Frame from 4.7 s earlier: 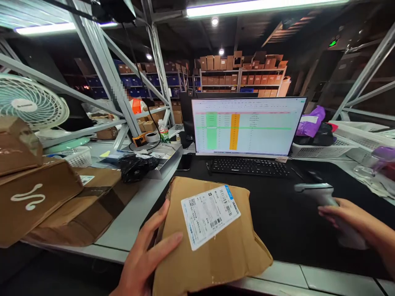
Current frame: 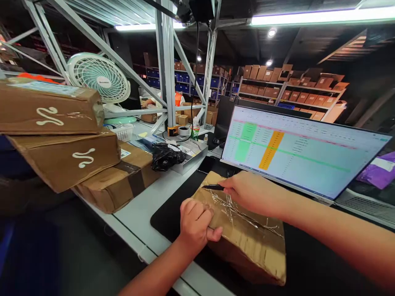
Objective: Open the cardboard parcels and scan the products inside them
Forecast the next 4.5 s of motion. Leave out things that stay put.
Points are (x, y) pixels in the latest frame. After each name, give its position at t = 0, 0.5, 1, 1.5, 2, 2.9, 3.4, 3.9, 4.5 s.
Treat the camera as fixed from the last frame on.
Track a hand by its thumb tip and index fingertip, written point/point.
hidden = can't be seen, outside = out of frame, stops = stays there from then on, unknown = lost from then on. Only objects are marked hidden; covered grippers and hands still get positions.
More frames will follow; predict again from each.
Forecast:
taped brown cardboard box: (242, 230) (241, 224) (242, 224) (239, 212) (237, 218) (242, 235) (238, 229) (238, 223) (239, 222)
black utility knife: (214, 187) (243, 207) (339, 259) (298, 258) (268, 232) (218, 190) (252, 216) (331, 226) hidden
left hand: (222, 229)/(212, 217) (224, 225)/(212, 215) (220, 211)/(229, 203) (235, 214)/(239, 205) (246, 254)/(233, 221) (244, 259)/(228, 230) (245, 257)/(224, 235) (241, 234)/(237, 211) (253, 233)/(245, 207)
right hand: (226, 189)/(224, 194) (266, 220)/(263, 222) (361, 264)/(336, 253) (318, 256)/(302, 246) (313, 211)/(297, 195) (228, 195)/(218, 194) (278, 230)/(268, 236) (347, 236)/(319, 211) (247, 198)/(254, 194)

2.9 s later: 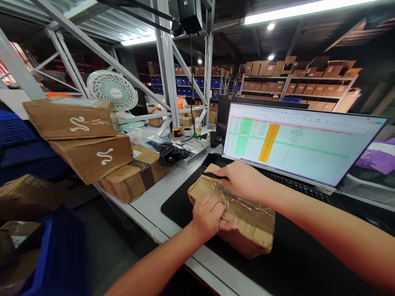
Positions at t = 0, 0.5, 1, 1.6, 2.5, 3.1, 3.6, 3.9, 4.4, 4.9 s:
taped brown cardboard box: (236, 212) (232, 207) (233, 204) (235, 204) (230, 214) (222, 225) (194, 211) (202, 231) (206, 227) (200, 238)
black utility knife: (214, 176) (246, 197) (316, 203) hidden hidden hidden hidden (258, 230) (255, 205) (281, 202)
white plastic bag with orange print: hidden hidden hidden hidden (224, 204) (205, 207) (178, 193) (179, 208) (178, 208) (171, 220)
left hand: (236, 228)/(225, 210) (236, 227)/(221, 214) (235, 212)/(233, 194) (245, 210)/(240, 191) (205, 204)/(207, 208) (197, 196)/(197, 192) (203, 178)/(216, 174) (226, 211)/(236, 195) (235, 194)/(233, 193) (243, 189)/(221, 181)
right hand: (223, 180)/(215, 180) (267, 207)/(257, 211) (329, 209)/(306, 190) (241, 184)/(251, 182) (257, 179)/(254, 188) (267, 201)/(255, 206) unknown

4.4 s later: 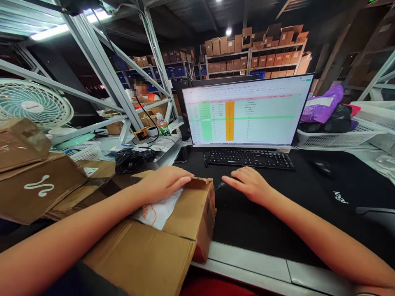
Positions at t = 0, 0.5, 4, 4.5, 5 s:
taped brown cardboard box: (167, 222) (155, 236) hidden (186, 215) (184, 219)
black utility knife: (222, 184) (250, 173) (254, 174) (254, 174) hidden
white plastic bag with orange print: (157, 210) (150, 225) (179, 216) (179, 216) (184, 211)
left hand: (191, 182)/(195, 181) (196, 175)/(175, 173) unknown
right hand: (237, 181)/(223, 179) (258, 176)/(253, 176) (272, 166)/(272, 165) (264, 162)/(267, 159) (180, 224)/(169, 201)

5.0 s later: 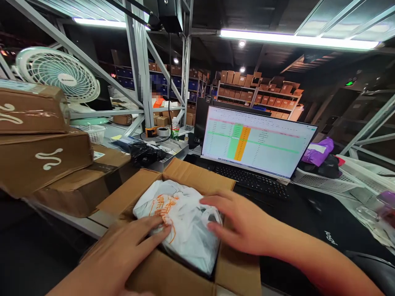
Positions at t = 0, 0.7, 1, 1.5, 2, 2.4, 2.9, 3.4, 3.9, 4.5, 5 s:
taped brown cardboard box: (179, 230) (193, 226) (190, 221) (144, 182) (138, 183) stops
white plastic bag with orange print: (180, 222) (199, 191) (243, 153) (262, 208) (260, 216) (243, 228) (238, 226) (243, 217) (236, 220) (235, 228) (230, 251)
left hand: (147, 289)/(167, 230) outside/(171, 222) (177, 295)/(165, 232) (158, 219)/(144, 197) (234, 243)/(240, 218) (243, 231)/(243, 232) (240, 249)/(224, 234) (267, 257)/(271, 238) (270, 276)/(258, 270) (258, 269)/(251, 269) (230, 288)/(220, 290)
right hand: (212, 228)/(201, 203) (213, 175)/(207, 178) (272, 123)/(272, 120) (287, 185)/(272, 179) (298, 239)/(280, 223) (286, 265)/(273, 254) (288, 225)/(286, 230) (291, 258)/(281, 246) (288, 268)/(291, 278) outside/(269, 293) outside

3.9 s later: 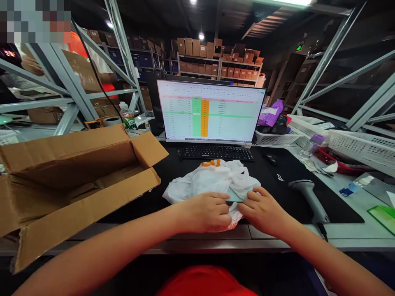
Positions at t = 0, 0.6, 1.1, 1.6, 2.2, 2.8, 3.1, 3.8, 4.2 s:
white plastic bag with orange print: (211, 189) (213, 194) (207, 208) (206, 209) (212, 218) (211, 222) (212, 224) (214, 221) (211, 224)
left hand: (227, 219)/(220, 218) (216, 217)/(213, 220) (193, 239)/(187, 244) (197, 261)/(197, 240) (219, 209)/(213, 200) (220, 212)/(231, 209) (231, 208)/(231, 194) (221, 204)/(227, 209) (223, 203)/(227, 201)
right hand: (244, 208)/(246, 214) (230, 247)/(227, 230) (254, 264)/(253, 239) (257, 225)/(255, 229) (228, 201)/(219, 187) (235, 195)/(230, 195) (237, 204)/(244, 216) (241, 211)/(234, 209) (232, 200)/(232, 202)

